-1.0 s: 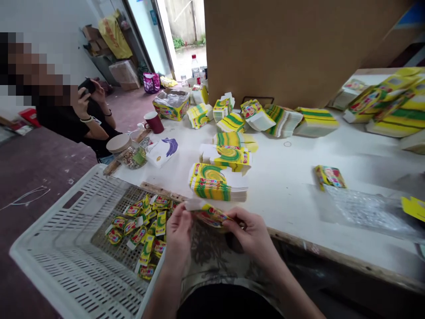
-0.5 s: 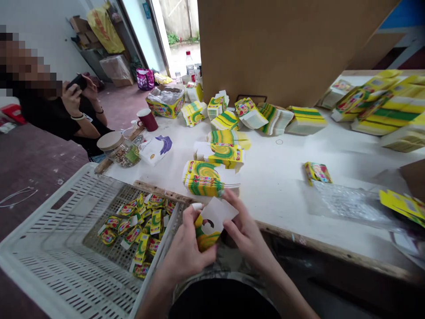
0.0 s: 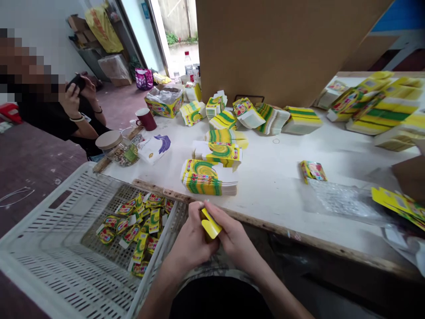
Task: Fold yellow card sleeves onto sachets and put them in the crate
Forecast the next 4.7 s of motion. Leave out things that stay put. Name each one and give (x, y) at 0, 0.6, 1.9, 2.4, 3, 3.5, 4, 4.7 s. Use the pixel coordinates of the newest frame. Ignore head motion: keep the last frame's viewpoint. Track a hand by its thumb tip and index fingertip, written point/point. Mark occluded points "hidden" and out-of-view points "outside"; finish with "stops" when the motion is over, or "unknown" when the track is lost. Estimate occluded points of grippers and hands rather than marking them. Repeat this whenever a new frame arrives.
yellow card sleeve: (210, 223) (206, 214) hidden hidden hidden hidden hidden hidden
yellow card sleeve: (205, 171) (205, 171) (183, 215) (196, 206) (203, 218) (215, 229) (208, 217) (201, 220)
left hand: (215, 237)/(210, 212) (209, 226)/(200, 203) (178, 224)/(193, 202) (180, 212)/(193, 202) (213, 237)/(203, 203) (219, 237)/(213, 212) (206, 228)/(198, 207) (204, 231)/(192, 207)
right hand: (215, 224)/(206, 200) (218, 224)/(208, 209) (202, 215)/(210, 214) (202, 223)/(205, 212) (214, 226)/(215, 201) (217, 216)/(207, 199) (217, 221)/(207, 204) (215, 228)/(206, 221)

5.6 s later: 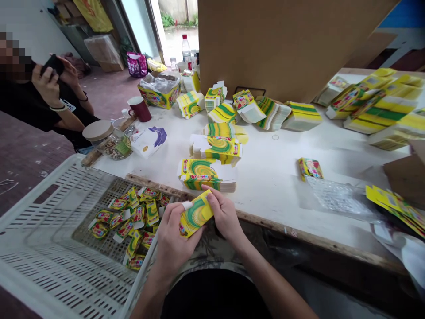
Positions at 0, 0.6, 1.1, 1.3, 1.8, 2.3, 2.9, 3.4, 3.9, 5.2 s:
yellow card sleeve: (202, 170) (202, 167) (169, 212) (182, 204) (195, 226) (207, 222) (201, 211) (202, 214) (205, 208) hidden
left hand: (201, 222)/(190, 205) (158, 218)/(146, 203) (157, 207)/(177, 202) (168, 210)/(180, 200) (194, 253)/(189, 199) (213, 231)/(203, 206) (199, 225)/(191, 203) (205, 228)/(193, 203) (197, 210)/(183, 198) unknown
right hand: (208, 194)/(201, 187) (211, 173)/(213, 169) (184, 240)/(195, 226) (192, 222)/(196, 207) (211, 230)/(199, 231) (212, 209)/(201, 193) (215, 218)/(204, 203) (216, 220)/(208, 205) (220, 220)/(212, 208) (210, 177)/(212, 170)

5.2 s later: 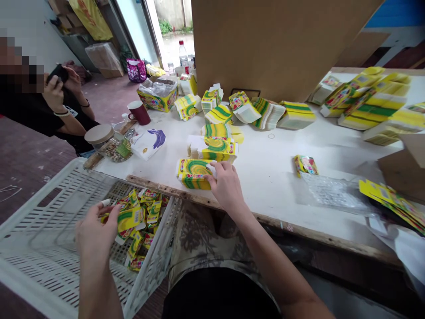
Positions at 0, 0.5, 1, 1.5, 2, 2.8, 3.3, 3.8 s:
yellow card sleeve: (199, 168) (175, 202) (189, 207) (191, 204) (191, 221) (204, 215) (198, 212) (199, 209)
right hand: (207, 176)/(208, 169) (190, 213)/(199, 210) (197, 217)/(199, 212) (198, 209)/(203, 211) (213, 216)/(204, 218) (204, 220)/(201, 191) (213, 216)/(201, 213) (215, 214)/(207, 212)

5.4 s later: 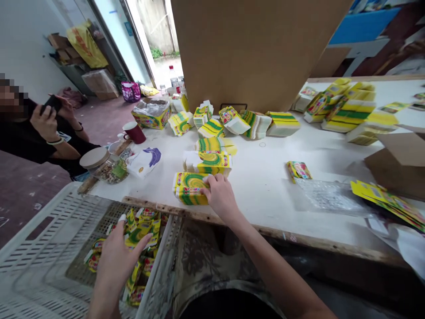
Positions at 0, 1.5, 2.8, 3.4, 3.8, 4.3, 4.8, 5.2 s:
yellow card sleeve: (195, 183) (192, 220) (202, 210) (197, 225) (198, 226) (206, 227) (214, 239) (211, 236)
left hand: (150, 230)/(131, 217) (181, 224)/(185, 208) (197, 221)/(199, 214) (188, 221)/(189, 221) (185, 221)/(183, 212) (218, 245)/(204, 214) (221, 249)/(208, 219) (217, 247)/(212, 228)
right hand: (203, 187)/(205, 182) (197, 232)/(192, 221) (213, 217)/(209, 211) (208, 230)/(206, 230) (212, 227)/(209, 234) (220, 236)/(224, 203) (216, 227)/(205, 222) (212, 231)/(203, 213)

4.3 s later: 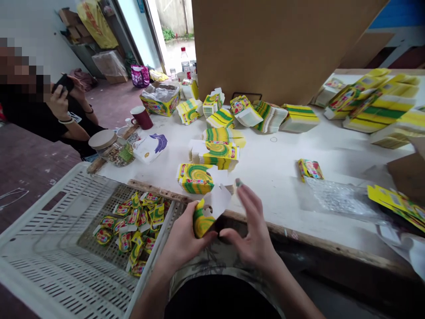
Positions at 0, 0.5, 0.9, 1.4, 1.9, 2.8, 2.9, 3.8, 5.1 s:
yellow card sleeve: (207, 215) (214, 227) (212, 224) (203, 217) (210, 218) (207, 215) (207, 213) (211, 209) hidden
left hand: (217, 233)/(206, 203) (219, 237)/(209, 208) (216, 235)/(213, 217) (202, 228)/(197, 206) (210, 230)/(201, 207) (209, 228)/(195, 201) unknown
right hand: (221, 225)/(228, 193) (217, 217)/(206, 210) (212, 220)/(205, 202) (217, 221)/(206, 213) (220, 224)/(224, 189) (219, 212)/(215, 188) (222, 210)/(218, 189) (224, 207)/(223, 183) (207, 181)/(209, 174)

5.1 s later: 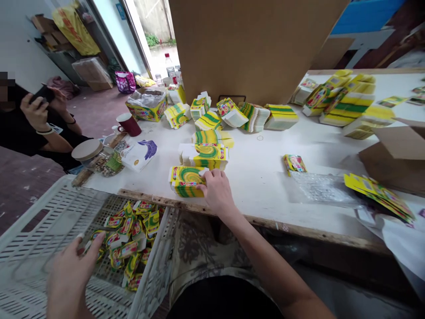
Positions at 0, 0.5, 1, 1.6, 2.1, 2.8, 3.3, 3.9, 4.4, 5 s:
yellow card sleeve: (191, 175) (162, 222) (195, 205) (193, 215) (201, 233) (205, 224) (196, 221) (204, 216) (86, 227) hidden
yellow card sleeve: hidden (193, 176) (193, 176) (193, 176) (193, 176) (193, 176) (193, 176) (193, 176) (192, 175) (165, 220)
left hand: (112, 228)/(93, 240) (139, 226)/(169, 207) (187, 209)/(188, 202) (170, 212)/(171, 202) (211, 261)/(207, 214) (209, 234)/(202, 212) (197, 232)/(189, 212) (208, 226)/(197, 208) (102, 229)/(125, 215) (151, 220)/(171, 207)
right hand: (200, 183)/(202, 176) (182, 243)/(188, 232) (203, 212)/(198, 203) (209, 218)/(199, 217) (208, 243)/(196, 242) (204, 227)/(196, 200) (209, 225)/(198, 212) (215, 205)/(210, 190) (199, 185)/(200, 175) (182, 242)/(191, 231)

